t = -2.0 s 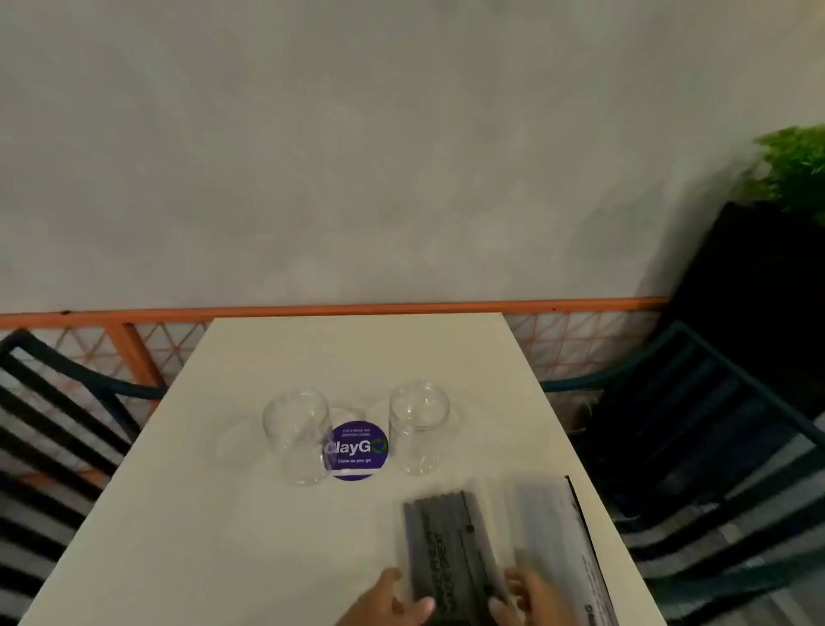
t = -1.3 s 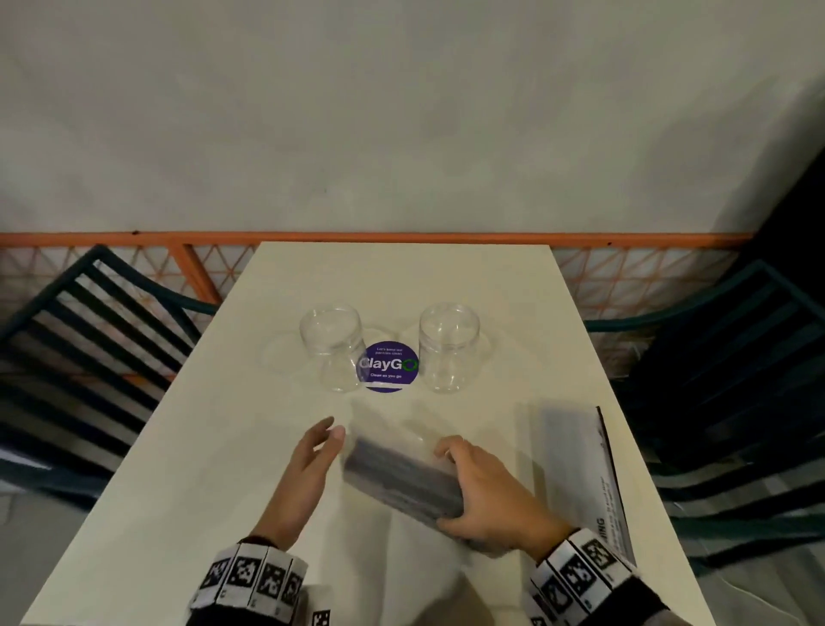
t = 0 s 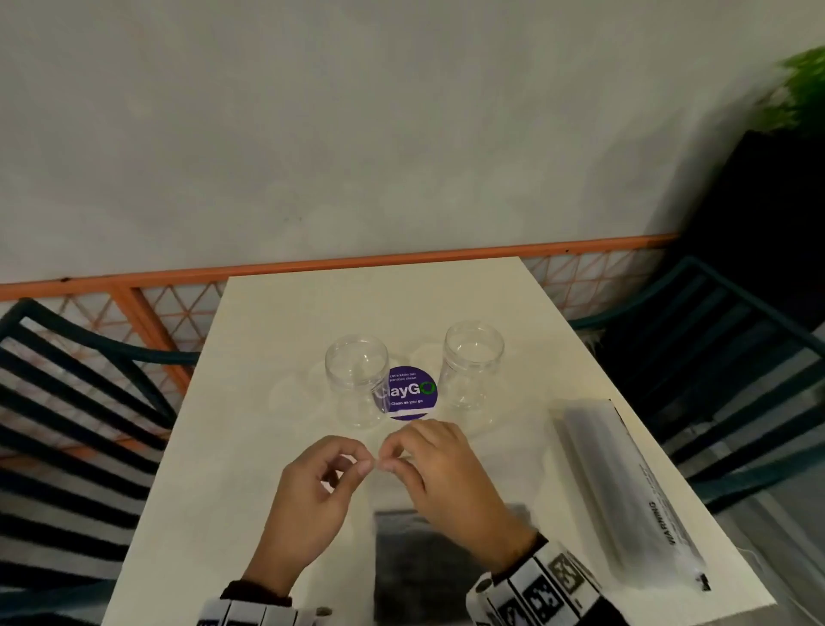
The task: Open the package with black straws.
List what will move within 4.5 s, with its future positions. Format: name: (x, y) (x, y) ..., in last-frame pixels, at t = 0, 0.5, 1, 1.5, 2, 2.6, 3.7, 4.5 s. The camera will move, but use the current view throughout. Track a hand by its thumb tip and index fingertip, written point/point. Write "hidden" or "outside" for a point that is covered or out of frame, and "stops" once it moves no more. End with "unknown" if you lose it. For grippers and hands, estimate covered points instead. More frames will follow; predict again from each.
frosted plastic straw bag: (432, 549) (432, 505) (451, 485) (442, 477) (441, 454) (426, 451) (433, 466) (429, 471)
bundle of black straws: (438, 570) (438, 553) (457, 520) (442, 512) (447, 490) (417, 472) (437, 493) (425, 462)
left hand: (372, 463)/(372, 465) (309, 435)/(318, 435) (438, 429)/(433, 450) (397, 435)/(406, 407) (365, 453)/(362, 437) (379, 457)/(385, 439) (386, 465)/(374, 436) (352, 456)/(369, 460)
right hand: (382, 462)/(381, 464) (520, 423)/(516, 428) (523, 432)/(528, 440) (480, 426)/(486, 412) (501, 377)/(484, 368) (492, 399)/(491, 415) (489, 394)/(476, 411) (479, 444)/(476, 426)

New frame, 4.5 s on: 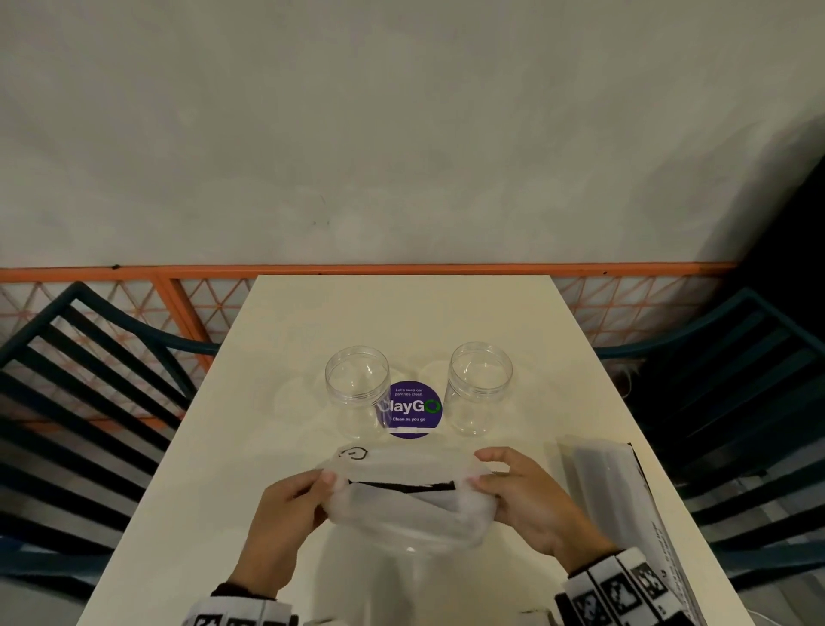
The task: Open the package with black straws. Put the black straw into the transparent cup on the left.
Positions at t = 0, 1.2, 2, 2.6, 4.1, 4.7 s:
bundle of black straws: (406, 490) (415, 501) (417, 503) (409, 513) (382, 507) (392, 507)
left hand: (332, 474)/(348, 480) (337, 498)/(313, 521) (374, 498)/(348, 525) (326, 519)/(351, 491) (323, 492)/(323, 488) (330, 484)/(333, 452)
right hand: (466, 479)/(466, 458) (497, 469)/(499, 466) (473, 491)/(471, 473) (496, 500)/(459, 510) (414, 494)/(406, 470) (423, 507)/(410, 461)

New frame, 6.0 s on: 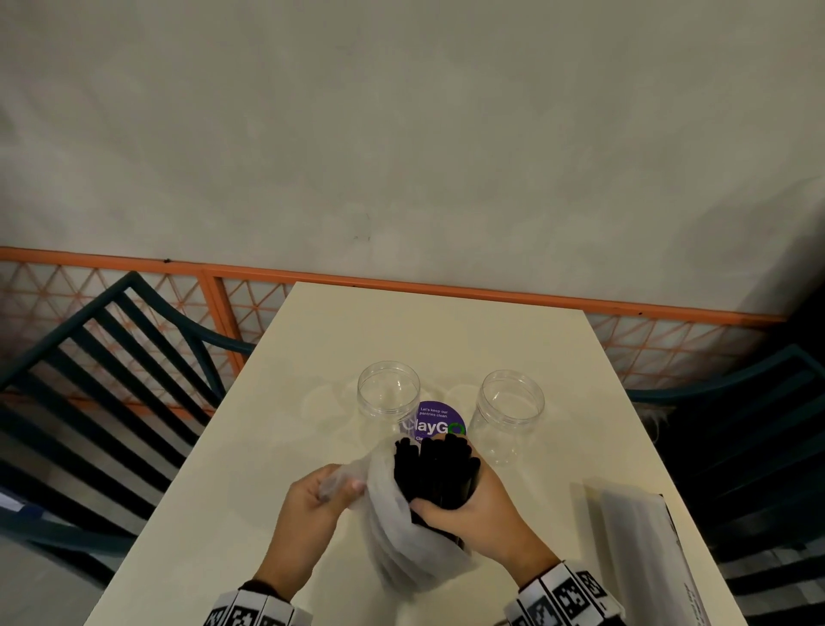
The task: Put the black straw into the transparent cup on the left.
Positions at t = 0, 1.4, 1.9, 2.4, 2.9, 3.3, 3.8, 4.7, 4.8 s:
frosted plastic straw bag: (397, 532) (390, 531) (406, 520) (412, 508) (411, 500) (416, 515) (424, 522) (491, 303) (474, 288)
bundle of black straws: (429, 497) (399, 486) (405, 463) (410, 447) (410, 445) (408, 450) (422, 460) (434, 337) (434, 327)
left hand: (371, 486)/(369, 480) (352, 488)/(329, 467) (384, 501)/(362, 494) (389, 490)/(382, 478) (416, 513)/(414, 503) (407, 508)/(412, 478) (439, 445)/(422, 421) (386, 370)/(377, 329) (412, 373)/(371, 327)
right hand: (414, 505)/(425, 452) (435, 537)/(442, 514) (453, 497)/(452, 483) (429, 487)/(451, 458) (408, 523)/(430, 482) (424, 496)/(425, 485) (411, 516)/(423, 472) (463, 356)/(456, 330) (459, 337)/(448, 316)

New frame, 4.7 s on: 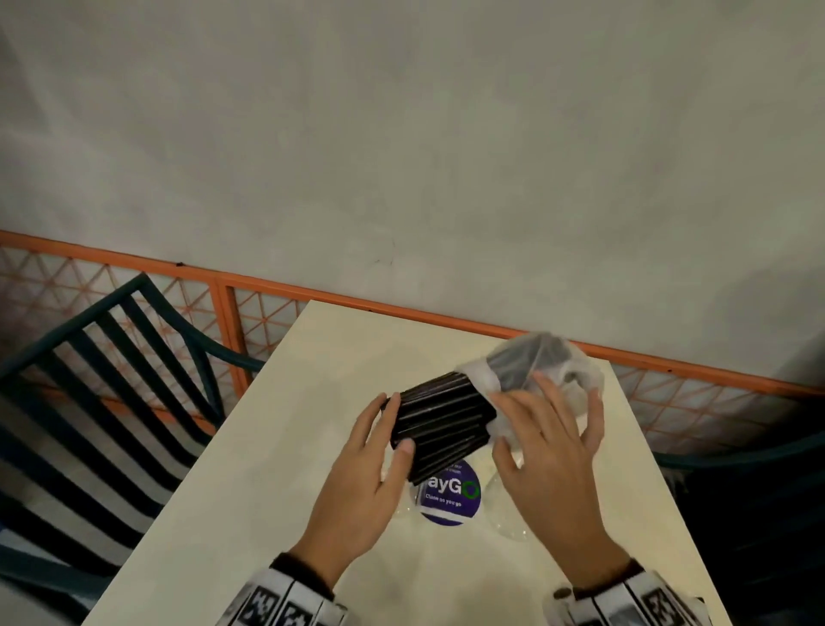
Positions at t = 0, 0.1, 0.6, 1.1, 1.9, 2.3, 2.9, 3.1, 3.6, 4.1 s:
frosted plastic straw bag: (539, 374) (519, 352) (468, 350) (478, 359) (448, 372) (440, 398) (460, 347) (451, 331) (464, 578) (464, 615)
bundle of black straws: (470, 407) (468, 391) (435, 397) (441, 406) (422, 426) (418, 455) stops
left hand: (413, 444)/(406, 391) (440, 444)/(396, 381) (426, 449)/(382, 415) (434, 461)/(392, 406) (417, 457)/(387, 409) (405, 459)/(412, 436) (389, 405)/(380, 401) (366, 392)/(364, 388) outside/(403, 589) outside
right hand: (502, 433)/(494, 399) (497, 407)/(485, 379) (454, 420)/(443, 388) (471, 412)/(457, 401) (451, 423)/(438, 422) (447, 452)/(409, 437) (512, 398)/(511, 379) (515, 409)/(540, 375) (528, 522)/(545, 530) (505, 624)/(496, 620)

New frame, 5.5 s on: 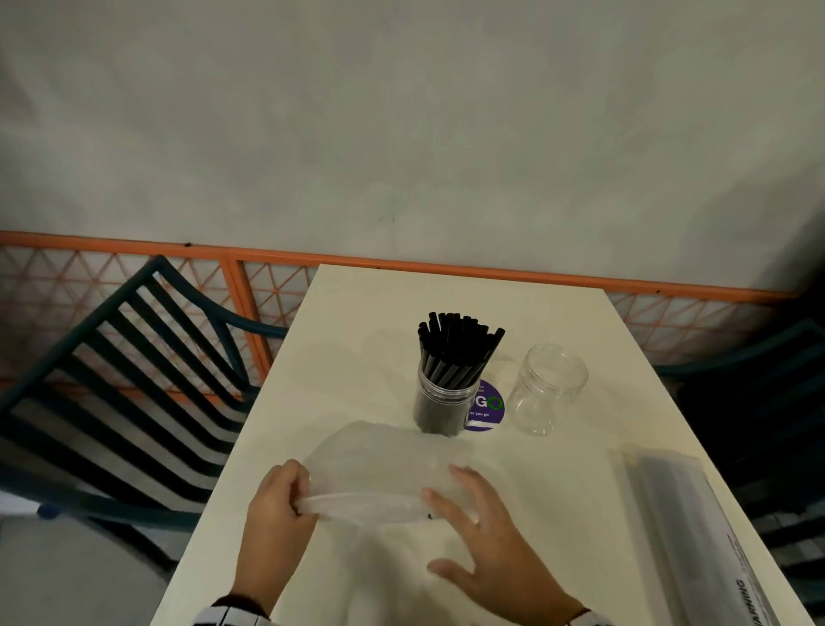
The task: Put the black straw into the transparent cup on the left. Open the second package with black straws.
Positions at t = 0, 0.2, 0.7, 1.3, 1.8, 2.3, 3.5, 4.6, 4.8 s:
frosted plastic straw bag: (383, 475) (377, 489) (366, 501) (391, 475) stops
black-zippered bag of straws: (696, 540) (696, 540) (696, 540) (700, 549) (625, 560) (619, 541) (672, 500) (675, 498) (656, 490)
left hand: (295, 513)/(312, 498) (337, 571)/(336, 517) (355, 529)/(339, 536) (460, 526)/(473, 516) (522, 506)/(518, 492) (506, 509)/(520, 509) (673, 415)/(659, 419) (550, 425)/(584, 425) (558, 442)/(570, 370)
right hand: (426, 558)/(421, 494) (406, 563)/(386, 519) (412, 559)/(401, 558) (668, 545)/(722, 547) (618, 586)/(590, 521) (654, 512)/(619, 491) (726, 422)/(732, 423) (733, 429)/(750, 430) (713, 433)/(717, 422)

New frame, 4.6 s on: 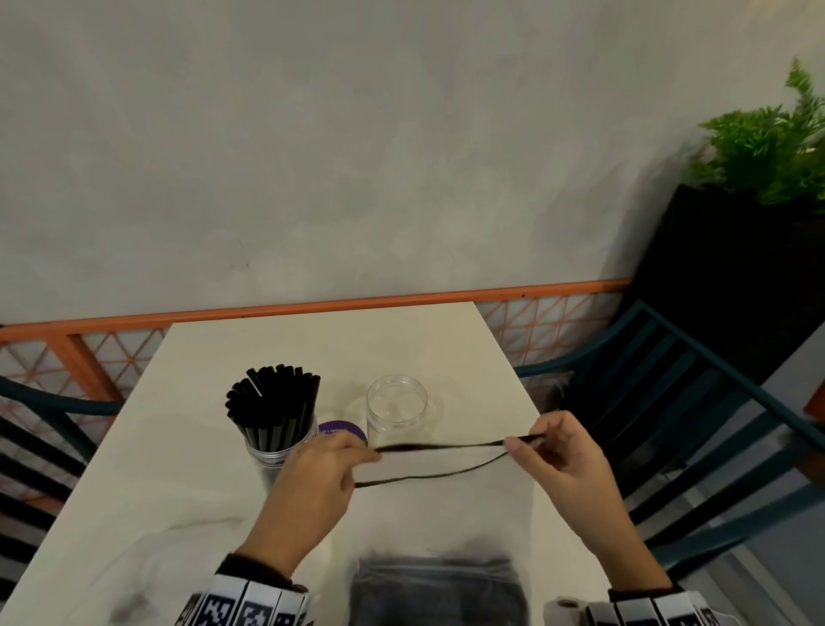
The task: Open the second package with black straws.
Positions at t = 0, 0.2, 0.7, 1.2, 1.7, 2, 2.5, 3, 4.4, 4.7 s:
black-zippered bag of straws: (438, 542) (431, 533) (414, 517) (402, 509) (408, 517) (397, 494) (411, 497) (411, 509) (427, 536) (416, 518)
left hand: (352, 477)/(385, 469) (367, 492)/(368, 412) (353, 462)/(347, 430) (347, 454)/(335, 422) (366, 458)/(384, 465) (326, 448)/(344, 444) (353, 490)/(340, 467) (368, 479)/(389, 486) (352, 513)/(381, 512) (347, 476)/(377, 480)
right hand: (510, 445)/(523, 442) (507, 448)/(505, 438) (496, 426)/(494, 424) (489, 437)/(483, 445) (459, 453)/(453, 448) (484, 453)/(485, 442) (499, 452)/(505, 433) (468, 473)/(467, 460) (482, 503)/(470, 484) (488, 489)/(487, 489)

